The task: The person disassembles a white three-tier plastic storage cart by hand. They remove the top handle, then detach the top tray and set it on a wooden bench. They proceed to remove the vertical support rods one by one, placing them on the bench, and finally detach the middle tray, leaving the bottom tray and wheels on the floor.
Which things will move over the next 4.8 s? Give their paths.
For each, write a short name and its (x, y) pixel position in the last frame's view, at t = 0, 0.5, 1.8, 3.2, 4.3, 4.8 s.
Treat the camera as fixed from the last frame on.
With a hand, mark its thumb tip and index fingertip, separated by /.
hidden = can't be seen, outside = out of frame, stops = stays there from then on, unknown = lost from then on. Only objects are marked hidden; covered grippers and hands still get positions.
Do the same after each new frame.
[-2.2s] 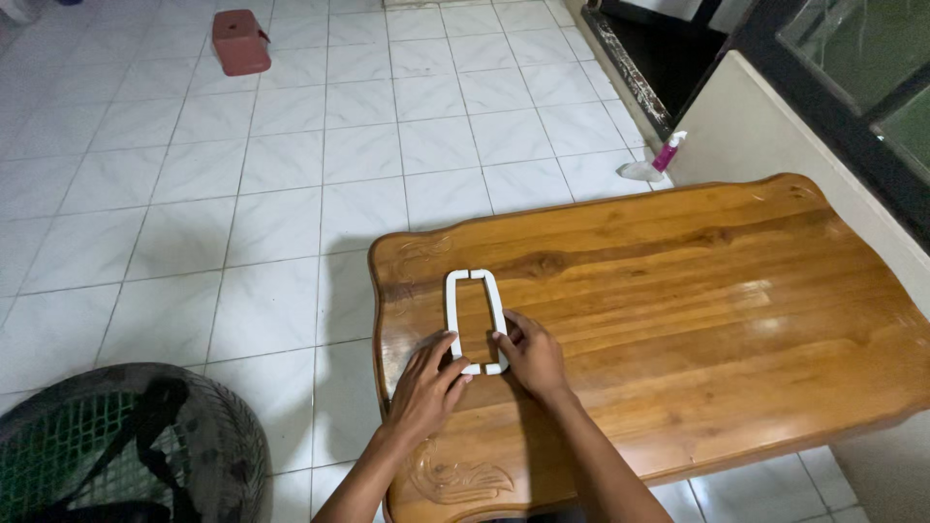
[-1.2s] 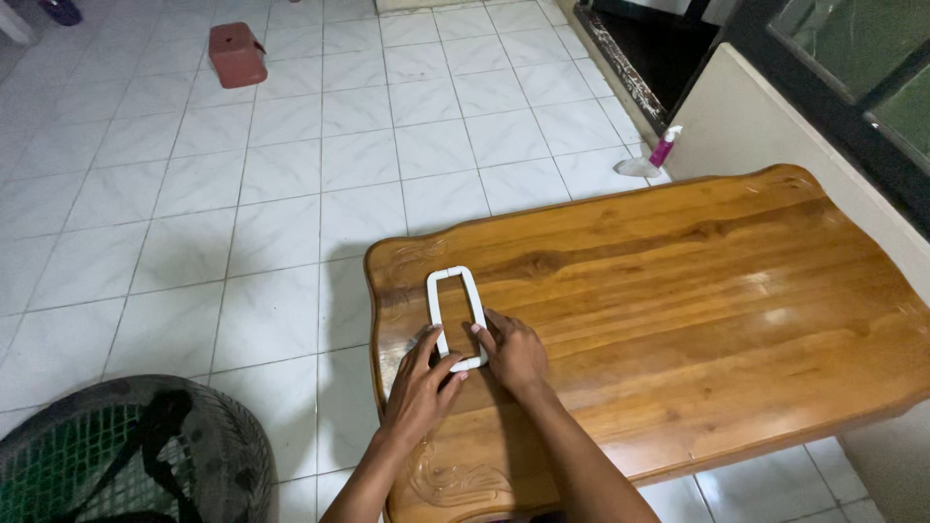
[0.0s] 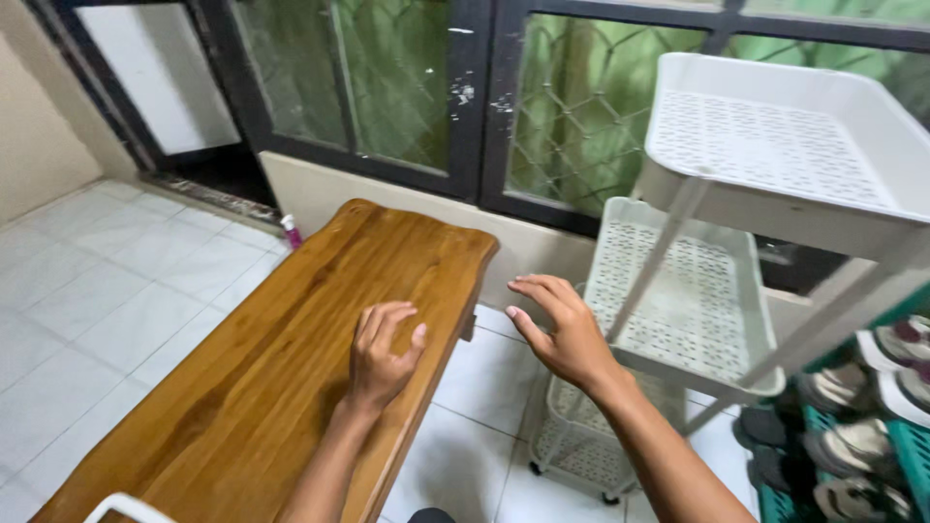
white tiered wheeled storage cart: (676, 312) (699, 321) (702, 316) (724, 329) (716, 326) (695, 323)
white perforated plastic tray: (785, 153) (785, 153) (791, 159) (819, 152) (803, 158) (797, 157)
left hand: (419, 326)/(411, 311) (665, 232)/(649, 223) (659, 218)/(652, 266) (780, 262)/(799, 230) (764, 237)/(790, 184) (692, 231)/(618, 208)
right hand: (513, 311)/(514, 284) (903, 289)/outside (898, 260)/outside (874, 292)/(832, 276) (905, 292)/(824, 310) (894, 294)/(820, 308)

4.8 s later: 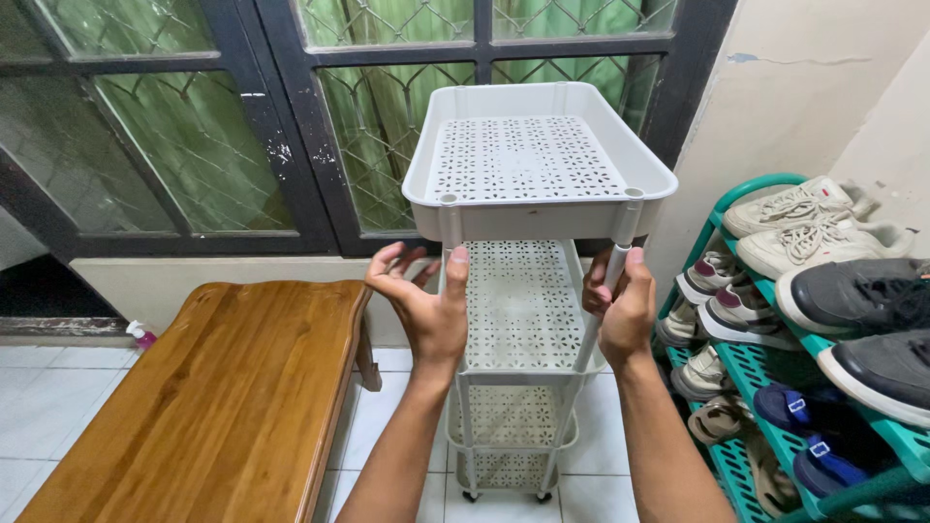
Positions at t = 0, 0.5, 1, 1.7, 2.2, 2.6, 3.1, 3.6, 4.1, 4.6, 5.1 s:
left hand: (459, 251)/(403, 243) (451, 235)/(465, 278) (464, 265)/(474, 276) (445, 308)/(431, 296) (489, 344)/(470, 334) (545, 357)/(519, 358) (461, 329)/(411, 324) (416, 277)/(413, 274) (418, 291)/(414, 288) (445, 336)/(438, 326) (463, 364)/(455, 350)
right hand: (640, 251)/(600, 277) (639, 248)/(599, 275) (628, 257)/(595, 274) (576, 355)/(591, 332) (625, 319)/(631, 296) (636, 292)/(643, 287) (668, 303)/(669, 293) (613, 371)/(627, 354) (640, 340)/(643, 331) (653, 295)/(660, 293) (654, 271)/(658, 274)

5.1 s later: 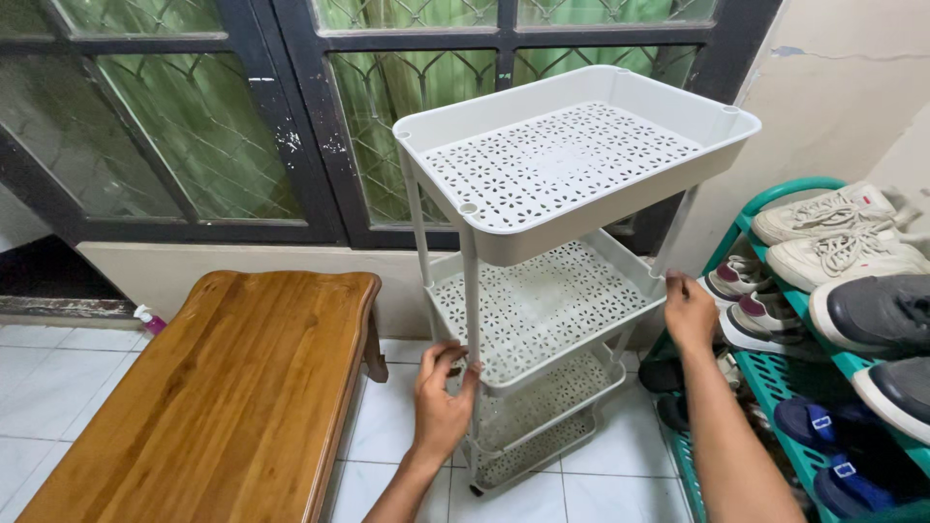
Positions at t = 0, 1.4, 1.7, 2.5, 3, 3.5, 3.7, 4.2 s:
white tiered wheeled storage cart: (535, 305) (535, 321) (532, 322) (538, 323) (541, 322) (552, 330) (552, 332) (546, 337)
left hand: (474, 366)/(467, 351) (440, 313)/(435, 303) (462, 344)/(454, 329) (490, 372)/(478, 358) (489, 310)/(481, 290) (483, 264)/(495, 241) stops
right hand: (671, 274)/(674, 276) (563, 376)/(595, 338) (612, 356)/(620, 315) (617, 322)/(606, 295) (625, 323)/(624, 297) (691, 289)/(735, 255) (643, 270)/(699, 233) (611, 266)/(649, 209)

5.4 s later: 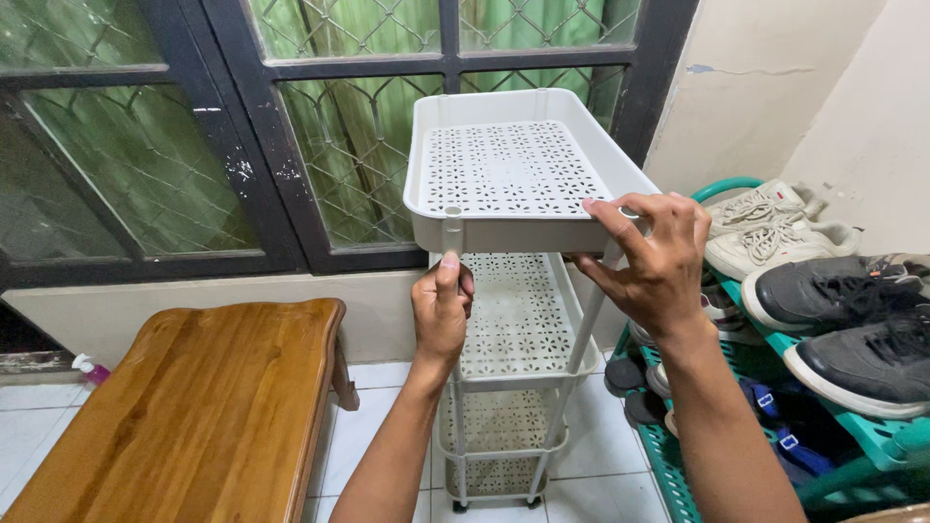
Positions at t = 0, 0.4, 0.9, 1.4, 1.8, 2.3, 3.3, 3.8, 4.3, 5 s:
white tiered wheeled storage cart: (509, 328) (518, 330) (530, 339) (531, 334) stops
left hand: (445, 259)/(466, 296) (441, 269)/(428, 264) (536, 257)/(529, 218) (529, 253)/(512, 203) (528, 253)/(511, 207) (453, 279)/(416, 258) (453, 266)/(475, 288) (445, 260)/(472, 293) (429, 256)/(382, 230) (469, 248)/(432, 205)
right hand: (577, 258)/(591, 205) (595, 261)/(650, 202) (624, 265)/(608, 258) (627, 261)/(596, 280) (633, 255)/(600, 286) (634, 257)/(601, 287) (632, 257)/(600, 290) (634, 256)/(600, 289) (632, 255)/(599, 289) (653, 235)/(618, 237)

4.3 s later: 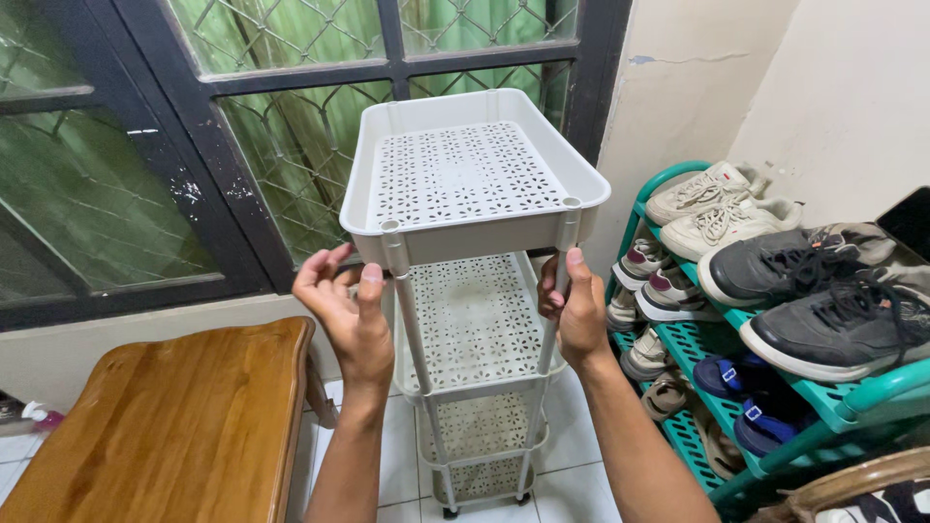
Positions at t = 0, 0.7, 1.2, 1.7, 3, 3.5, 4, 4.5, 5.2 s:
white tiered wheeled storage cart: (474, 331) (466, 339) (445, 341) stops
white perforated plastic tray: (465, 173) (464, 171) (462, 173) (470, 170) (473, 119) (481, 97) (479, 100) (476, 151) (476, 161)
left hand: (374, 269)/(326, 245) (412, 257)/(369, 218) (359, 205)/(361, 209) (377, 199)/(395, 195) (387, 217)/(379, 178) (385, 236)/(366, 170) (370, 243)/(351, 181) (380, 297)/(363, 247) (388, 306)/(368, 257)
right hand: (578, 251)/(551, 286) (592, 230)/(563, 234) (596, 170)/(552, 195) (599, 171)/(566, 172) (602, 191)/(588, 156) (600, 191)/(607, 146) (598, 209)/(610, 161) (594, 263)/(604, 216) (600, 272)/(609, 224)

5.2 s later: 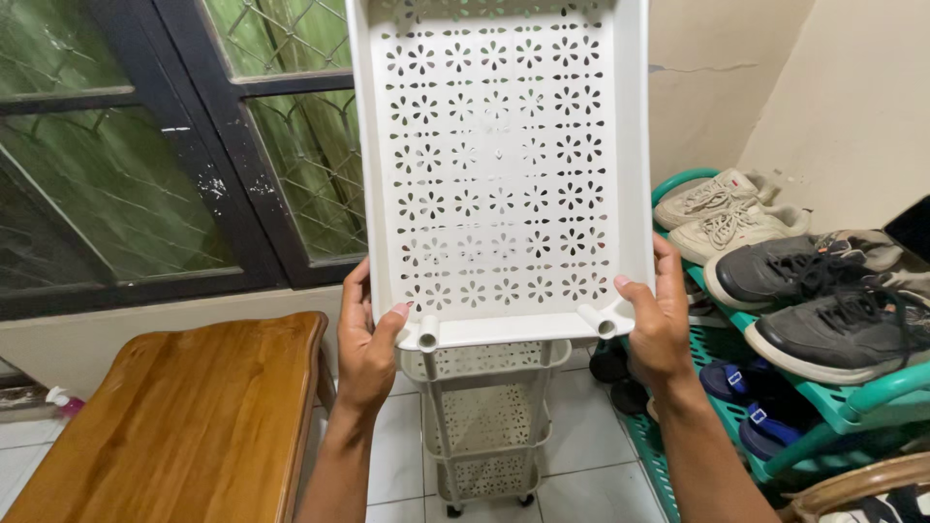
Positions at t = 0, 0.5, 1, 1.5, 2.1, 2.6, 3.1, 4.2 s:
white perforated plastic tray: (497, 160) (499, 160) (501, 160) (503, 163) (698, 97) (489, 128) (478, 186) (489, 288)
left hand: (403, 307)/(384, 255) (403, 300)/(387, 245) (401, 278)/(389, 235) (398, 282)/(386, 236) (447, 266)/(412, 198) (514, 206)/(518, 192) (373, 296)/(406, 261) (413, 348)/(401, 305)
right hand: (622, 281)/(633, 232) (634, 282)/(641, 231) (639, 282)/(645, 230) (642, 280)/(648, 231) (736, 264)/(827, 204) (511, 290)/(559, 262) (708, 272)/(681, 230) (589, 370)/(586, 329)

